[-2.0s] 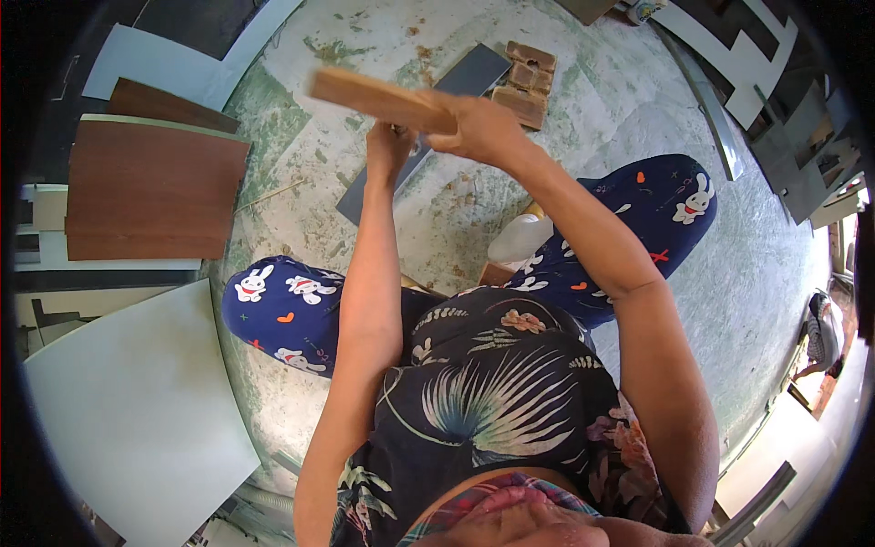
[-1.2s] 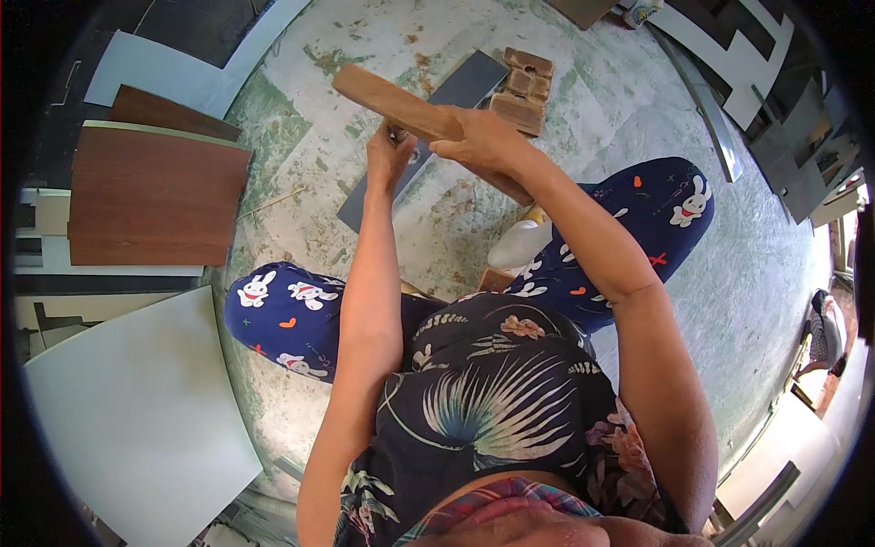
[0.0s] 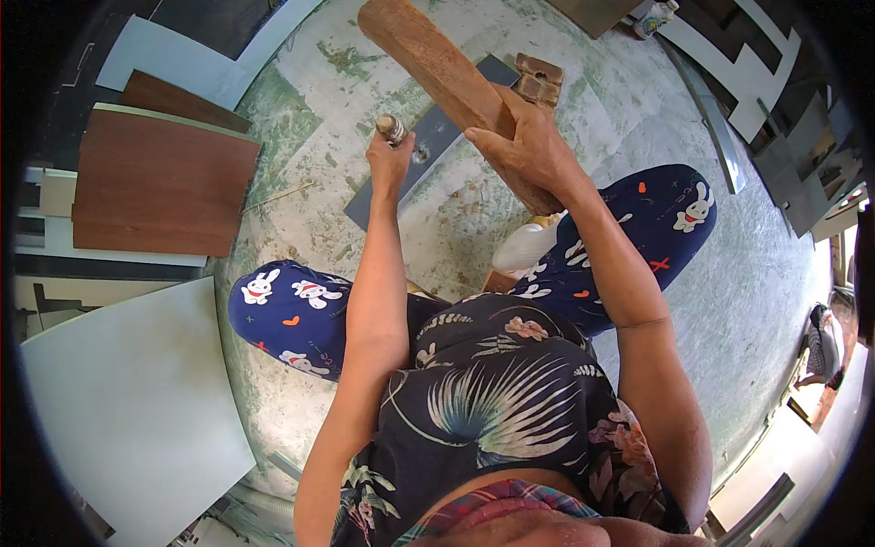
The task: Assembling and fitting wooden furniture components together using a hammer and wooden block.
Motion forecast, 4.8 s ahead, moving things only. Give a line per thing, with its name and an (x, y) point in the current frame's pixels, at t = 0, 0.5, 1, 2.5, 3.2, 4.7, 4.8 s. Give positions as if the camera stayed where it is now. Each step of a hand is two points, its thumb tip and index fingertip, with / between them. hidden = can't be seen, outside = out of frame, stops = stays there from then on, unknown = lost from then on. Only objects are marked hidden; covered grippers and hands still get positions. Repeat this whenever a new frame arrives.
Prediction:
long wooden block: (462, 96) (456, 96) (450, 96) (444, 95) (421, 123) (430, 136) (428, 117)
chisel with metal-ringed handle: (391, 130) (393, 132) (392, 133) (384, 133) (394, 142) (398, 149) (392, 138)

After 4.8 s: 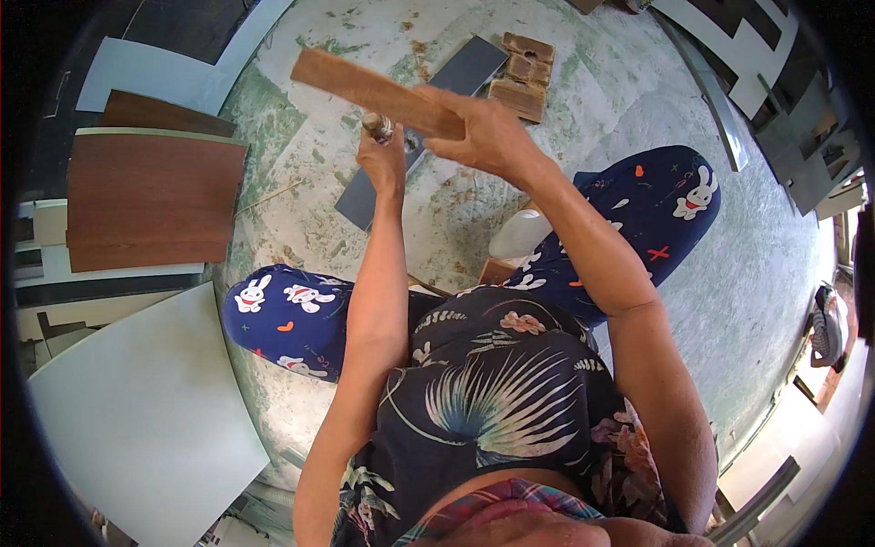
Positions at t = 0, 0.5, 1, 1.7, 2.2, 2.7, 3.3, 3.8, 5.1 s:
long wooden block: (409, 108) (416, 90) (415, 89) (413, 90) (409, 122) (396, 116) (415, 124) (431, 85) (422, 121)
left hand: (398, 125)/(385, 123) (389, 126)/(380, 127) (393, 129)/(386, 125) (404, 131)/(397, 125) (411, 126)/(397, 121) (410, 126)/(400, 115) (414, 127)/(406, 120) (399, 121)/(386, 120) (413, 123)/(405, 114)
right hand: (434, 149)/(422, 94) (441, 134)/(435, 75) (441, 132)/(434, 74) (435, 136)/(428, 76) (432, 157)/(420, 106) (427, 154)/(413, 100) (438, 156)/(427, 110) (442, 128)/(444, 70) (437, 157)/(429, 101)

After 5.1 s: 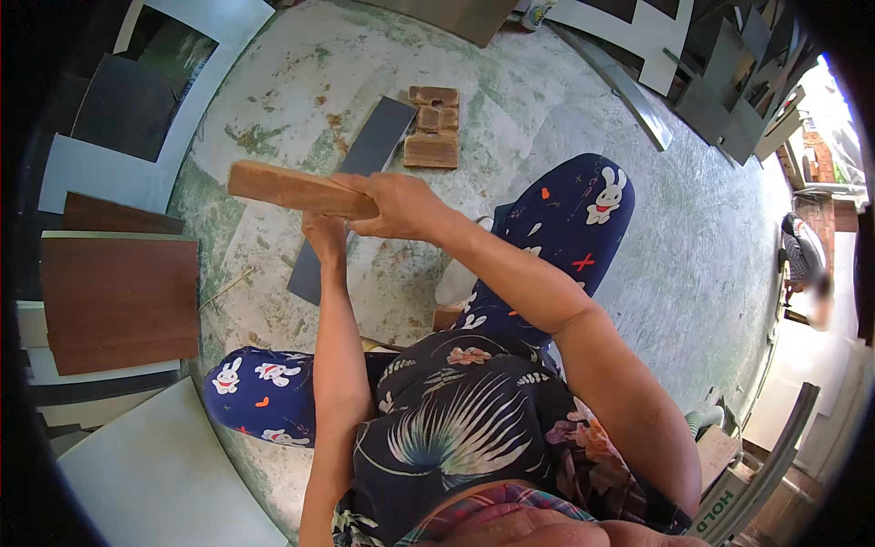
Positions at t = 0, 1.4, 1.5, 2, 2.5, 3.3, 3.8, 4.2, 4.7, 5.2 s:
long wooden block: (339, 200) (344, 215) (350, 208) (371, 146) (366, 154) (360, 155) (357, 156) (318, 192) (317, 213) (338, 220)
left hand: (337, 199)/(328, 192) (333, 206)/(325, 200) (341, 202)/(329, 192) (314, 207)/(306, 209) (315, 207)/(305, 214) (319, 206)/(311, 211) (325, 205)/(316, 206) stops
right hand: (359, 229)/(341, 179) (354, 243)/(349, 197) (356, 236)/(365, 197) (362, 169)/(380, 141) (356, 178)/(376, 146) (355, 183)/(374, 149) (353, 189)/(373, 153) (339, 232)/(334, 176) (346, 246)/(332, 197) (356, 246)/(345, 202)

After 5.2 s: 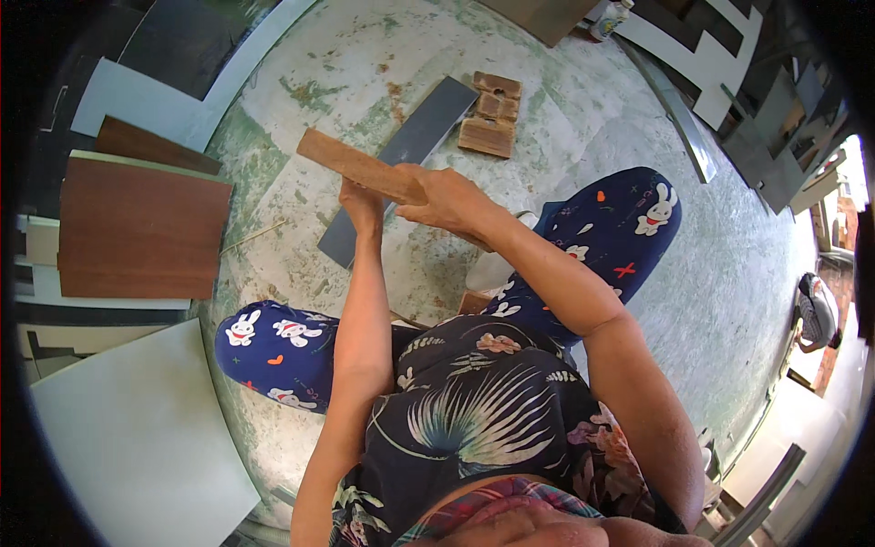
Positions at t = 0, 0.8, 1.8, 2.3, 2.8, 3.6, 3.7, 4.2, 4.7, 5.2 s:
long wooden block: (390, 183) (390, 185) (403, 181) (396, 170) (400, 166) (390, 125) (407, 160) (396, 119) (389, 130) (396, 158)
chisel with metal-ringed handle: hidden hidden (379, 180) (364, 167) (367, 165) (363, 150) (371, 152) (364, 149) (367, 155) (368, 158)
left hand: (373, 172)/(365, 166) (369, 174)/(364, 170) (380, 170)/(370, 160) (375, 164)/(364, 156) (379, 166)/(369, 152) (377, 157)/(363, 145) (383, 159)/(369, 146) stops
right hand: (404, 213)/(400, 168) (402, 219)/(400, 171) (413, 213)/(406, 168) (408, 202)/(409, 162) (412, 198)/(413, 156) (402, 179)/(407, 126) (410, 189)/(413, 141) (406, 172)/(415, 114) (406, 178)/(407, 119) (410, 197)/(408, 142)

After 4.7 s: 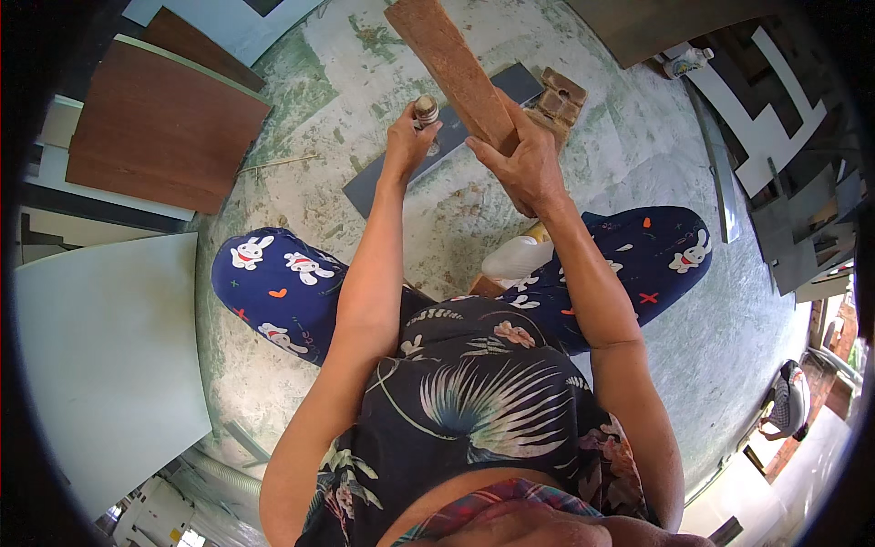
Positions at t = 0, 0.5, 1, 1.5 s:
long wooden block: (469, 93) (463, 123) (469, 108) (461, 113)
right hand: (471, 144)/(490, 88) (466, 164)/(479, 112) (472, 150)/(489, 101) (467, 157)/(482, 104)

